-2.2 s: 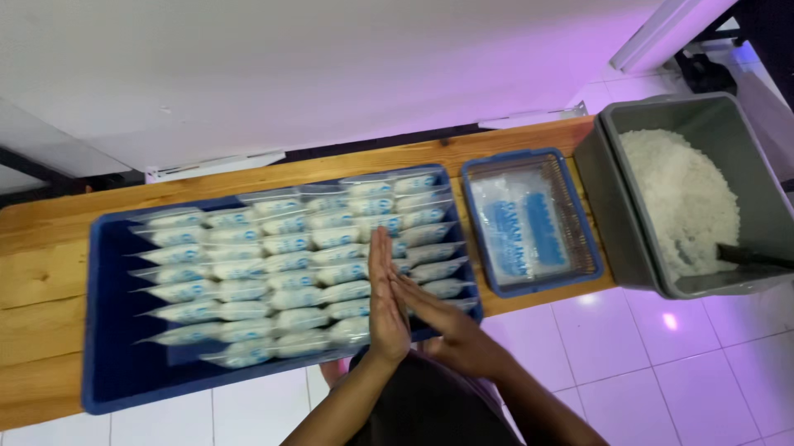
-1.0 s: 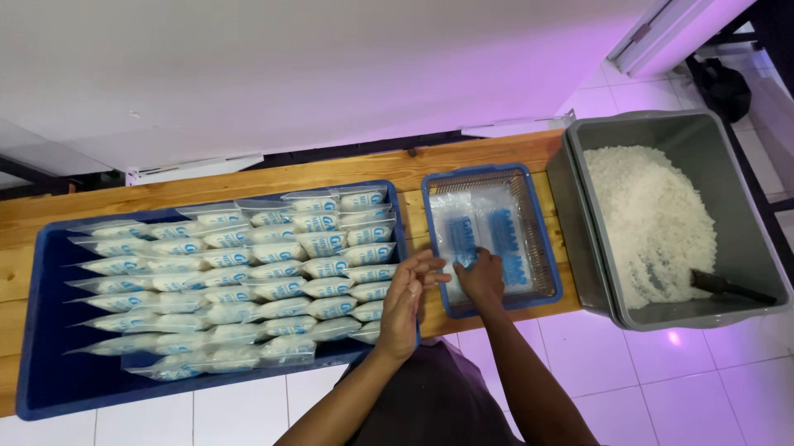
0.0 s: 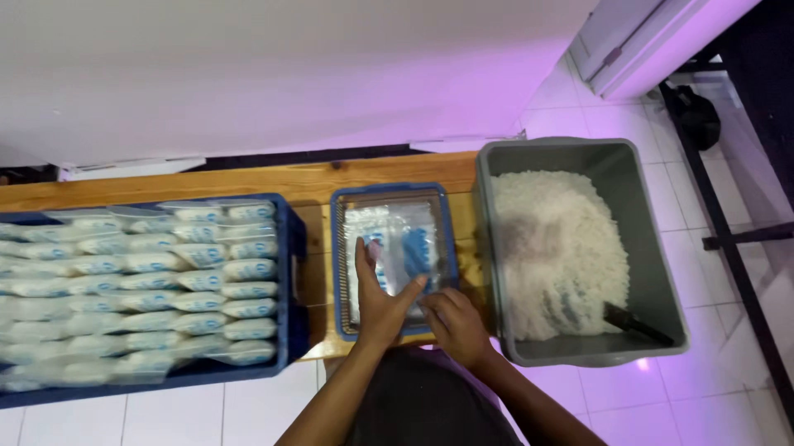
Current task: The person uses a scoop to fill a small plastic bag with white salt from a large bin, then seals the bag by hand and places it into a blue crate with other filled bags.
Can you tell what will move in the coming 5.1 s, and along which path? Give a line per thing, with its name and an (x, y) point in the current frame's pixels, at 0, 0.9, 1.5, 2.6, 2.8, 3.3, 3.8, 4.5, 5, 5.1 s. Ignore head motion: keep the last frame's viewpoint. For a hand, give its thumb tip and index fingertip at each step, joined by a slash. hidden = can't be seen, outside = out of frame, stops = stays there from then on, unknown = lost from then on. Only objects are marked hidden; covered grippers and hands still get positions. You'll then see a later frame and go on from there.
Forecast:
small clear plastic bag with blue print: (397, 263) (495, 298) (636, 298) (636, 288) (634, 287) (607, 288) (608, 300) (630, 299) (601, 289) (600, 288)
black scoop: (628, 321) (628, 321) (628, 321) (610, 306) (591, 312) (543, 326) (576, 304) (623, 288) (625, 281) (601, 311)
left hand: (427, 282)/(356, 240) (483, 306)/(477, 261) (600, 314)/(595, 263) (608, 308)/(579, 240) (607, 308)/(577, 241) (591, 306)/(548, 242) (595, 320)/(564, 257) (606, 312)/(598, 256) (586, 301)/(559, 251) (585, 298)/(557, 250)
right hand: (424, 311)/(418, 303) (487, 315)/(489, 298) (610, 317)/(606, 312) (630, 307)/(630, 315) (640, 308)/(643, 318) (563, 325)/(555, 318) (601, 299)/(589, 295) (638, 298)/(653, 292) (658, 269)/(649, 276) (633, 307)/(627, 307)

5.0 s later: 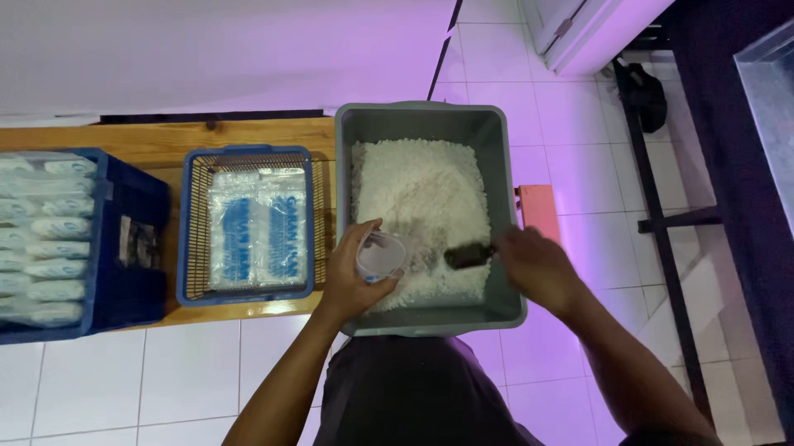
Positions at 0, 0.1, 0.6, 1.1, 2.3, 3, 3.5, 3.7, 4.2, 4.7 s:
small clear plastic bag with blue print: (380, 258) (375, 257) (365, 262) (382, 270) (373, 265) (378, 274) (396, 276) (392, 273) (373, 270) (377, 276)
black scoop: (469, 255) (463, 286) (388, 295) (446, 256) (448, 282) (442, 254) (419, 264) (425, 256) (443, 291) (412, 284)
left hand: (401, 272)/(378, 220) (398, 270)/(371, 218) (388, 274)/(360, 223) (403, 288)/(381, 232) (394, 279)/(369, 228) (401, 287)/(376, 239) (415, 284)/(399, 235) (408, 283)/(393, 233) (394, 289)/(374, 235) (399, 289)/(375, 240)
right hand: (495, 244)/(499, 251) (491, 283)/(491, 282) (400, 291)/(395, 282) (478, 254)/(472, 244) (469, 280)/(472, 285) (476, 252)/(471, 243) (455, 267)/(457, 261) (474, 269)/(460, 247) (465, 285)/(467, 288) (430, 278)/(425, 270)

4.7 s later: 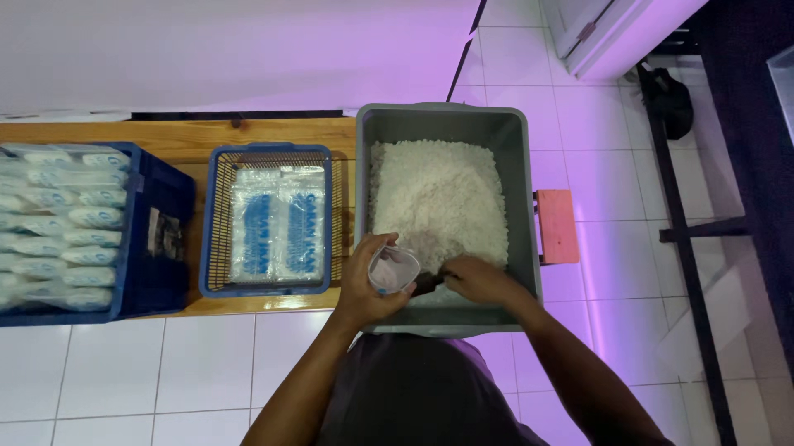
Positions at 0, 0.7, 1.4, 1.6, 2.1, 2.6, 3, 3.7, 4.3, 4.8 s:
small clear plastic bag with blue print: (393, 271) (416, 273) (395, 270) (392, 272) (398, 276) (414, 274) (406, 270) (390, 271) (407, 274) (410, 275)
black scoop: (427, 282) (446, 258) (468, 283) (423, 278) (449, 260) (453, 254) (482, 231) (413, 289) (482, 243) (441, 262)
left hand: (415, 285)/(393, 235) (434, 285)/(423, 235) (415, 283)/(395, 237) (415, 287)/(391, 244) (417, 289)/(400, 246) (431, 285)/(421, 242) (422, 285)/(410, 239) (411, 284)/(391, 240) (419, 290)/(410, 244) (428, 285)/(419, 238)
right hand: (445, 277)/(440, 269) (478, 265)/(487, 262) (490, 283)/(495, 289) (437, 280)/(437, 278) (473, 258)/(472, 249) (488, 257)/(486, 246) (523, 251)/(526, 242) (407, 290)/(406, 286) (522, 247)/(513, 243) (483, 268)/(475, 257)

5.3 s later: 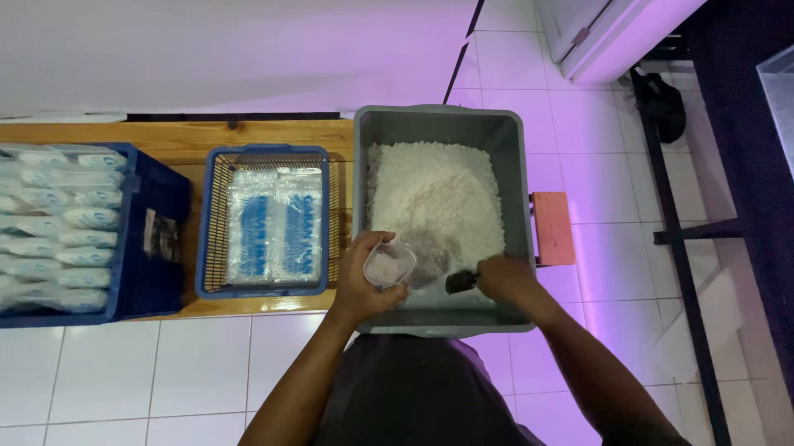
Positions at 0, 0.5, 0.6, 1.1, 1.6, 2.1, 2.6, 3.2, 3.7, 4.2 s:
small clear plastic bag with blue print: (387, 265) (384, 271) (387, 270) (403, 266) (398, 261) (394, 261) (388, 268) (408, 267) (400, 263) (382, 262)
black scoop: (462, 281) (414, 275) (433, 265) (448, 245) (470, 227) (415, 281) (426, 269) (450, 251) (473, 231) (398, 301)
left hand: (404, 282)/(388, 237) (400, 286)/(385, 243) (403, 285)/(388, 244) (414, 280)/(403, 237) (408, 277)/(396, 236) (407, 275)/(397, 236) (406, 284)/(388, 242) (420, 281)/(411, 243) (411, 282)/(401, 239) (394, 276)/(384, 234)
right hand: (480, 279)/(484, 277) (425, 274)/(424, 265) (451, 262)/(450, 253) (484, 247)/(484, 234) (513, 250)/(516, 232) (428, 281)/(429, 278) (446, 268)/(444, 259) (484, 253)/(495, 247) (511, 251)/(523, 245) (413, 298)/(414, 295)

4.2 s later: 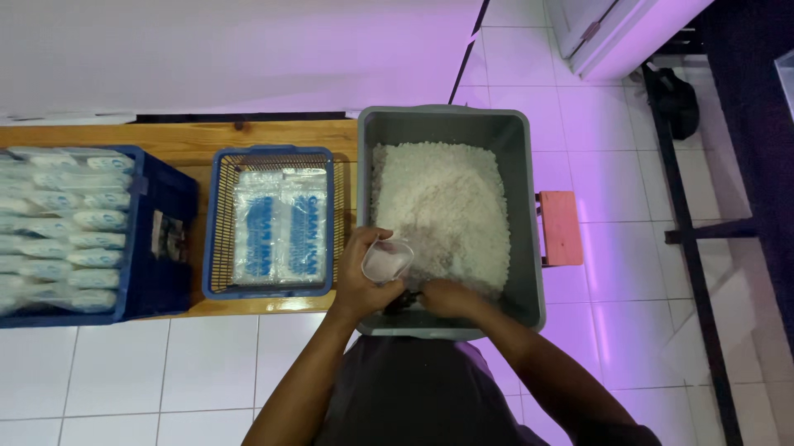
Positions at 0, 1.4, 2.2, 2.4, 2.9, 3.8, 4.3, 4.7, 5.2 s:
small clear plastic bag with blue print: (386, 261) (406, 266) (396, 254) (393, 260) (406, 263) (399, 263) (390, 266) (397, 269) (413, 263)
black scoop: (403, 300) (433, 254) (432, 269) (420, 271) (479, 229) (476, 232) (451, 249) (435, 260) (474, 239)
left hand: (398, 276)/(388, 234) (420, 278)/(414, 236) (409, 270)/(400, 229) (406, 276)/(396, 235) (415, 282)/(407, 238) (409, 282)/(402, 239) (402, 283)/(392, 241) (408, 286)/(398, 245) (423, 281)/(417, 239)
right hand: (418, 297)/(420, 294) (470, 260)/(467, 248) (450, 272)/(451, 269) (425, 273)/(425, 266) (513, 235)/(510, 219) (503, 246)/(511, 236) (408, 275)/(414, 270) (460, 259)/(456, 252) (508, 242)/(522, 235)

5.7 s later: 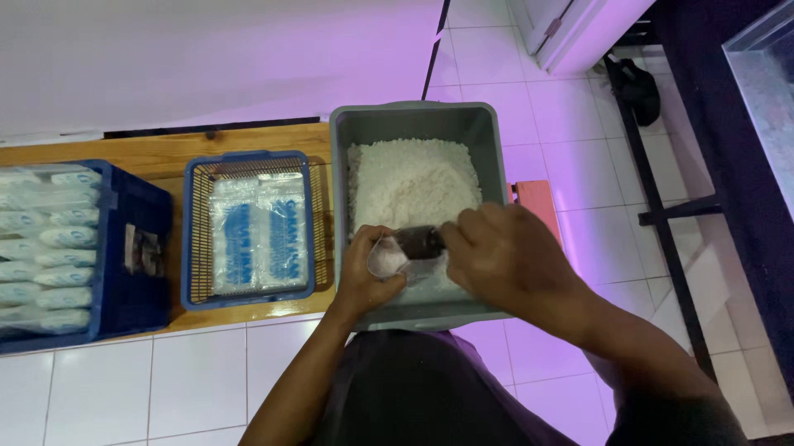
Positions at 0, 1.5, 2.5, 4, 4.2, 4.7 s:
black scoop: (421, 242) (452, 228) (443, 265) (403, 256) (417, 255) (479, 254)
left hand: (399, 270)/(390, 233) (391, 285)/(383, 240) (392, 279)/(377, 237) stops
right hand: (452, 251)/(464, 249) (489, 229)/(480, 217) (457, 263)/(468, 263) (431, 257)/(444, 259) (456, 261)/(450, 245) (495, 253)/(495, 256)

